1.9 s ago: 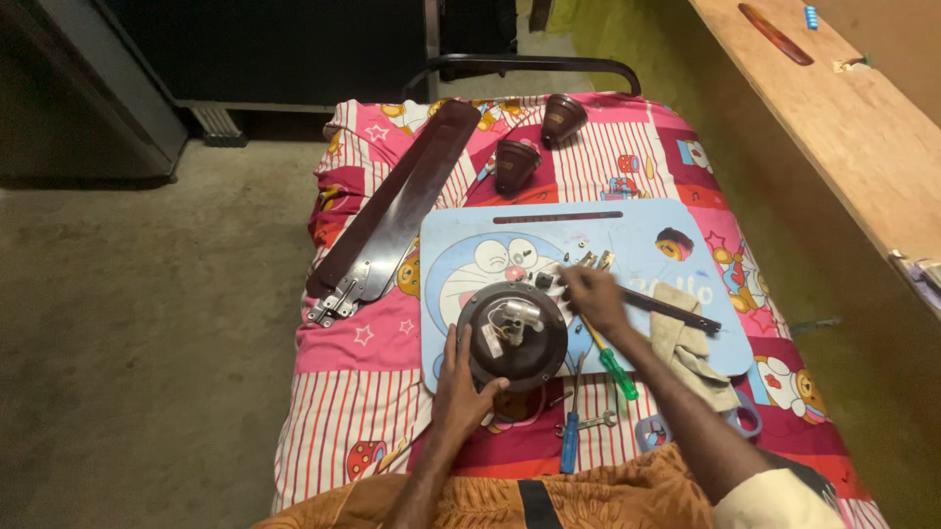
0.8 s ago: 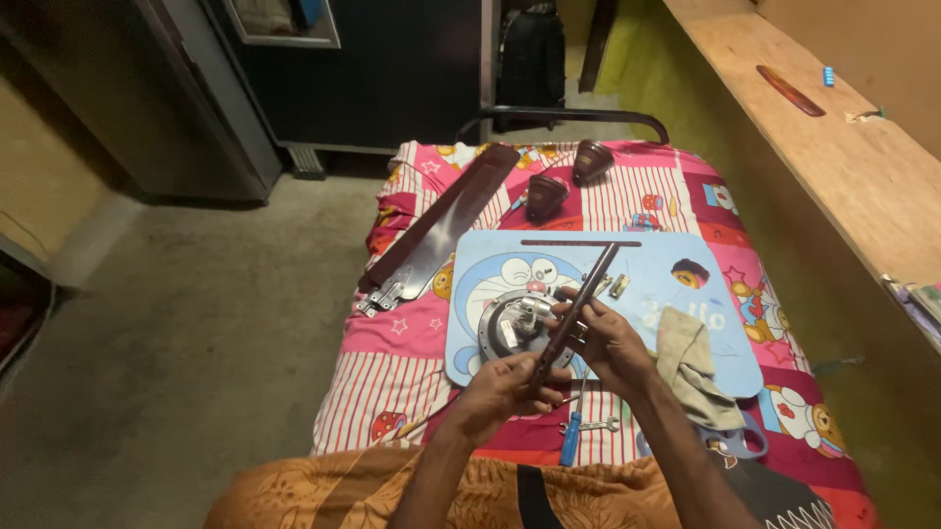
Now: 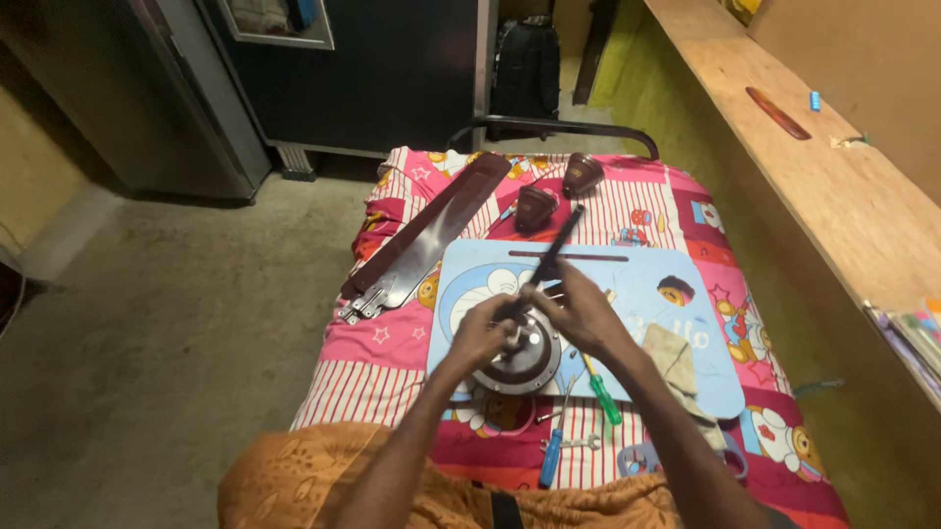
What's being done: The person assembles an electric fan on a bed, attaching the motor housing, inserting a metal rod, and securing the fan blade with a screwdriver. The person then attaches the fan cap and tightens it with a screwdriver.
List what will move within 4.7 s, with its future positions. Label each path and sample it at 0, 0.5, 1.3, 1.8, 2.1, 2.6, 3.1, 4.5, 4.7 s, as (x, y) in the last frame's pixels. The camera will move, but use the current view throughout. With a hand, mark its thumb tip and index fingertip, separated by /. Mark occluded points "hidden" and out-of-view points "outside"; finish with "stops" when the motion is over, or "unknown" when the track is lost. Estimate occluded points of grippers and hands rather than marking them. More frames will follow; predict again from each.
dark metal fan downrod: (547, 262) (428, 271) (505, 257) (515, 270) (495, 266) (486, 267) (496, 260) (480, 262) (479, 269)
left hand: (511, 326)/(517, 304) (460, 325)/(461, 313) (513, 305)/(519, 288) (509, 310)/(523, 288) (504, 308)/(513, 287) (511, 308)/(509, 290) (517, 307)/(518, 295) (500, 296)/(510, 287) (501, 301)/(510, 289)
right hand: (531, 289)/(541, 270) (682, 412)/(634, 367) (595, 372)/(606, 356) (600, 344)/(596, 338) (597, 344)/(601, 343) (599, 344)/(604, 345) (665, 309)/(655, 307) (544, 307)/(546, 296) (536, 308)/(534, 302)

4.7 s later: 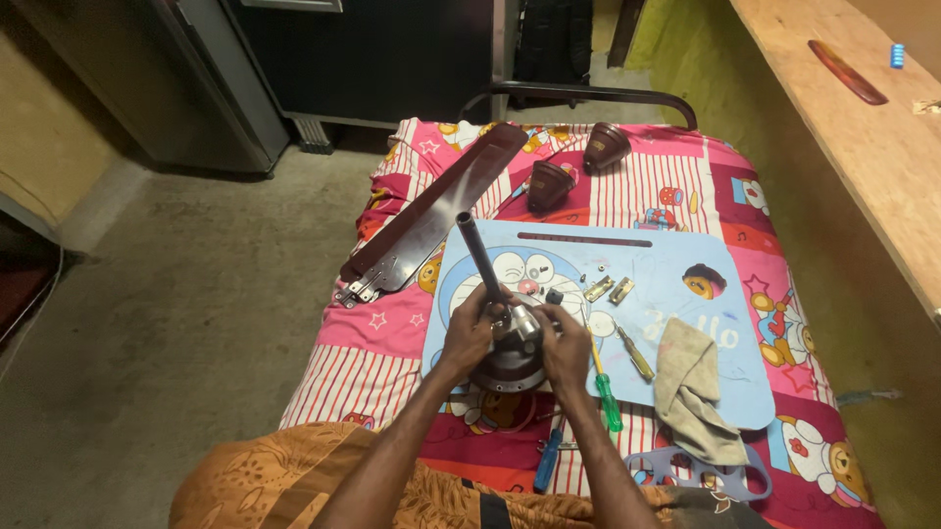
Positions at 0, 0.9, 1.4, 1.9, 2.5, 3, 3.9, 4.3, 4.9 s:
dark metal fan downrod: (482, 266) (441, 277) (488, 283) (490, 285) (488, 283) (496, 288) (499, 300) stops
left hand: (498, 307)/(509, 294) (483, 310)/(480, 296) (497, 323)/(503, 306) (490, 324)/(505, 306) (496, 322)/(503, 306) (507, 325)/(490, 306) (546, 396)/(549, 399) (599, 349)/(607, 348) (595, 348)/(601, 342)
right hand: (539, 315)/(538, 308) (513, 355)/(516, 349) (508, 361)/(509, 355) (524, 347)/(520, 333) (514, 337)/(515, 327) (585, 355)/(583, 353) (631, 334)/(618, 320) (619, 338)/(620, 334) (627, 348)/(635, 344)

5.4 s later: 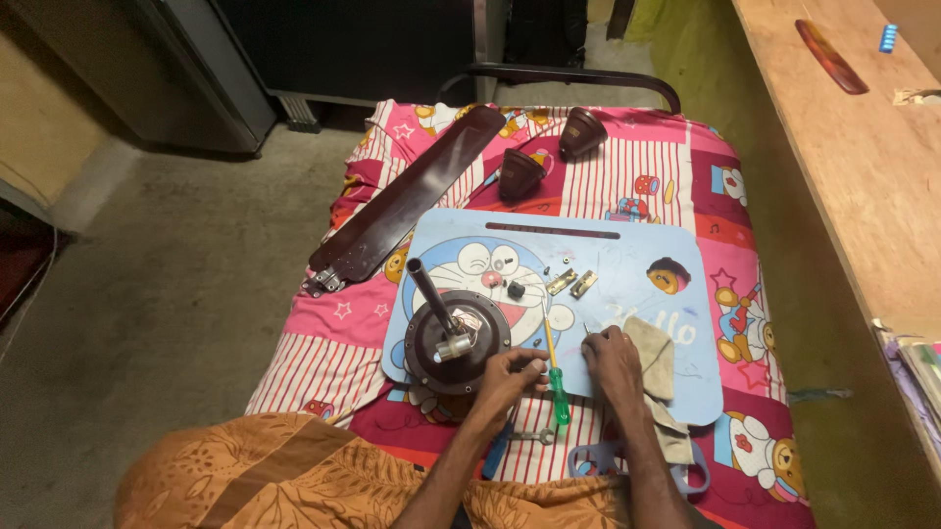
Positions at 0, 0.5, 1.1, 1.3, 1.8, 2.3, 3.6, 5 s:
small translucent yellow tester screwdriver: (590, 332) (592, 338) (603, 336) (598, 340) (602, 339) (603, 343) hidden (596, 358)
left hand: (541, 363)/(546, 357) (543, 369)/(551, 364) (567, 349)/(571, 347) (571, 349)/(571, 347) (570, 355)/(571, 351) (570, 355)/(574, 350) (565, 341)/(563, 326) (447, 336)/(433, 320)
right hand: (583, 348)/(586, 344) (582, 364)/(590, 353) (588, 355)/(585, 349) (580, 366)/(581, 351) (588, 394)/(582, 388) (583, 393)/(581, 388) (568, 345)/(565, 334) (470, 338)/(466, 329)

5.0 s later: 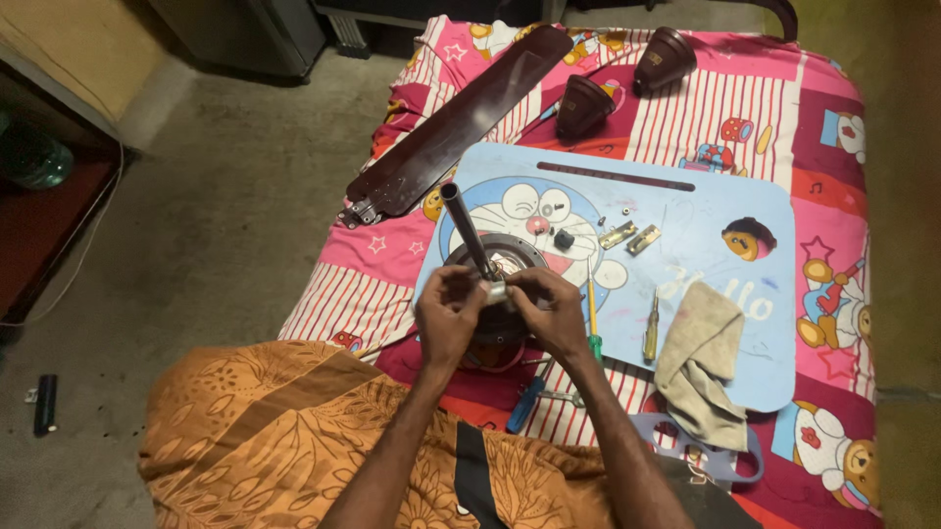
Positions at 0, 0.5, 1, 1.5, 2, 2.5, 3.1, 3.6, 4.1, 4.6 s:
dark metal fan downrod: (468, 234) (461, 227) (459, 232) (452, 232) (453, 233) (450, 230) (446, 217) stops
left hand: (488, 286)/(474, 268) (476, 264)/(483, 250) (474, 266)/(485, 252) (472, 264)/(481, 251) (472, 268)/(482, 250) (471, 265)/(481, 249) (474, 258)/(480, 243) (473, 259)/(478, 245) (464, 269)/(484, 248) (459, 271)/(483, 247)
right hand: (513, 291)/(509, 281) (503, 284)/(501, 270) (499, 282)/(500, 269) (498, 280)/(504, 270) (496, 279)/(504, 264) (496, 278)/(506, 260) (500, 278)/(501, 267) stops

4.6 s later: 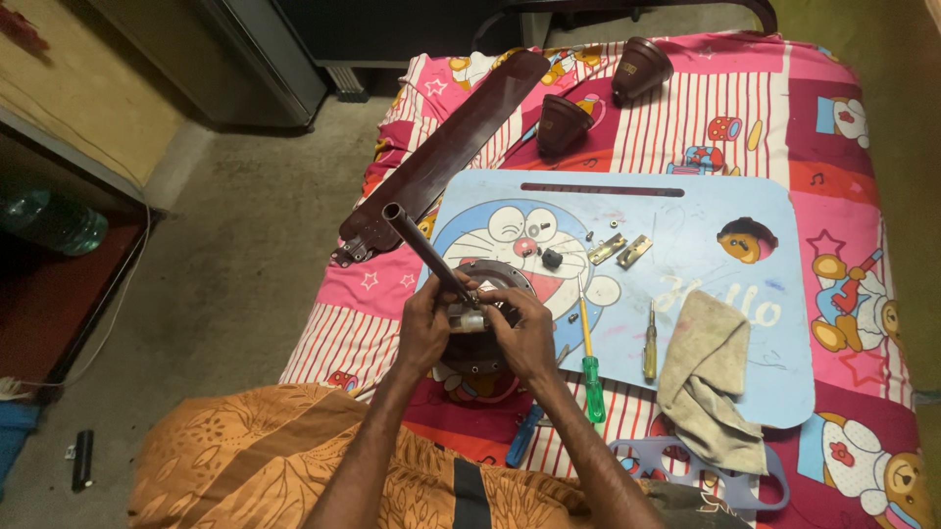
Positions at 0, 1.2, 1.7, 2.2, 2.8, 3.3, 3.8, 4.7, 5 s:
dark metal fan downrod: (428, 254) (446, 261) (450, 263) (450, 264) stops

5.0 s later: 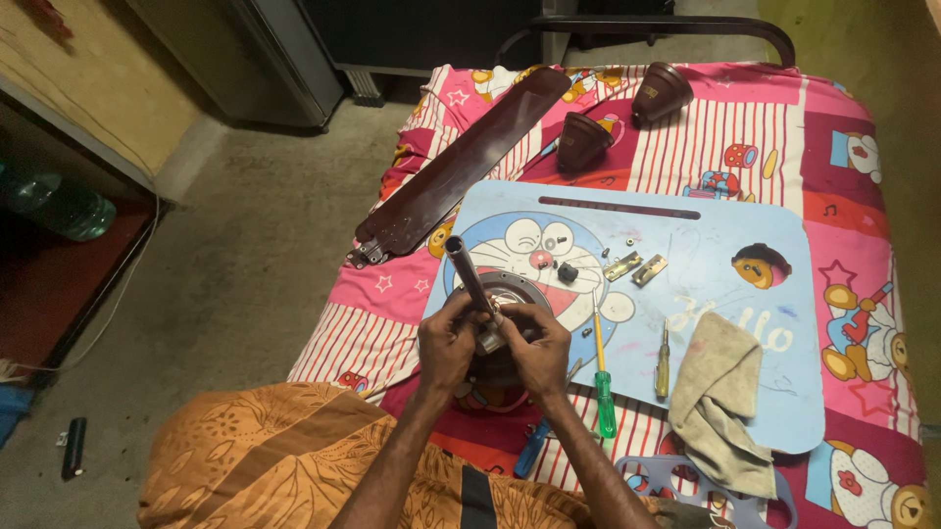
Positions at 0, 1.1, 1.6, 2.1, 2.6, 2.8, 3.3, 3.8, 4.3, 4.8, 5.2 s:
green-handled screwdriver with yellow shaft: (601, 372) (601, 372) (601, 372) (601, 372) (601, 372) (601, 372) (599, 387) (578, 419) (569, 423) (569, 418) (570, 413)
left hand: (478, 313)/(487, 293) (477, 315)/(488, 293) (493, 327)/(495, 298) stops
right hand: (499, 320)/(502, 306) (499, 320)/(498, 307) (498, 321)/(498, 309) (498, 318)/(500, 323) (507, 333)/(499, 315) (546, 330)/(544, 309) (605, 376)/(613, 349) (601, 403)/(598, 379) (593, 403)/(587, 379) stops

